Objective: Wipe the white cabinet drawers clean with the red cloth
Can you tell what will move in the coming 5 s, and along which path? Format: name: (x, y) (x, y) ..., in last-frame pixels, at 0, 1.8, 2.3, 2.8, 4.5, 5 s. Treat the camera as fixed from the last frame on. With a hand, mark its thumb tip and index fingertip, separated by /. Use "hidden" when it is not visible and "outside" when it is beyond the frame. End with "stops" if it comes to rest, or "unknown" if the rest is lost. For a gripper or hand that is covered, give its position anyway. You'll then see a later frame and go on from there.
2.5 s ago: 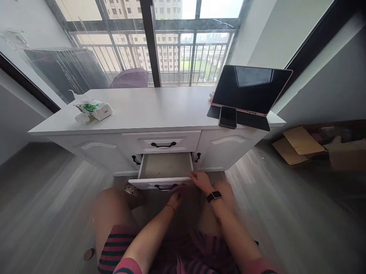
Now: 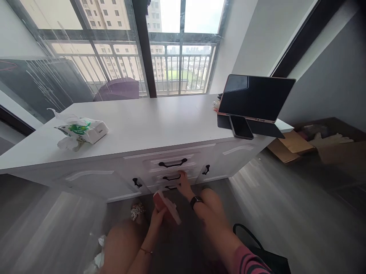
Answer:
red patterned cloth: (166, 208) outside outside outside (210, 242) (222, 237)
right hand: (175, 182)/(173, 177) outside/(143, 270) outside outside (214, 251)/(206, 234) (230, 262)/(224, 238)

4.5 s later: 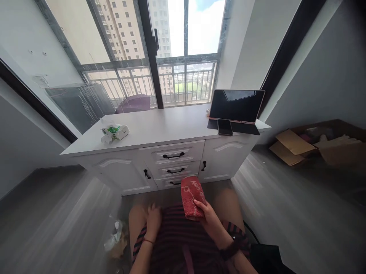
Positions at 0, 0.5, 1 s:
red patterned cloth: (193, 198) (200, 194) (213, 196)
right hand: (194, 200)/(191, 196) (202, 204)/(202, 196) (219, 191)/(211, 188)

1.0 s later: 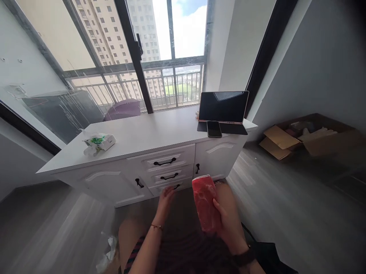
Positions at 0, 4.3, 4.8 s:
white drawer with black handle: (164, 160) hidden (163, 199)

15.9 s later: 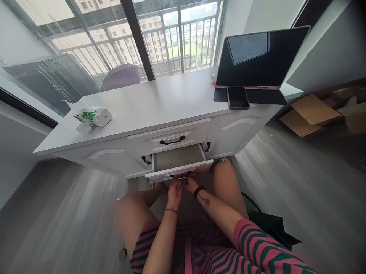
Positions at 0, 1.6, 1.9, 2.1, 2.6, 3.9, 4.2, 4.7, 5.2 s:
red patterned cloth: hidden (226, 164) (218, 171) (215, 173) (200, 186) (187, 204) (188, 197) (194, 207) (180, 205)
white drawer with black handle: (180, 173) hidden hidden (177, 153) (175, 156) stops

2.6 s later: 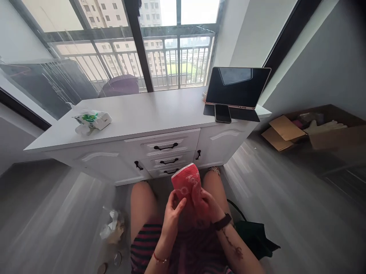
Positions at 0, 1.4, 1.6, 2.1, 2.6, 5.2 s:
red patterned cloth: (188, 187) (176, 201) (178, 195) (182, 205) (170, 203) (191, 160)
white drawer with black handle: (165, 145) (165, 145) (165, 145) (165, 145) (165, 145) (171, 181)
right hand: (195, 197)/(190, 194) (198, 202)/(198, 190) (200, 197)/(196, 188) (186, 206)/(184, 194) (174, 200)/(170, 190) (172, 194)/(169, 187)

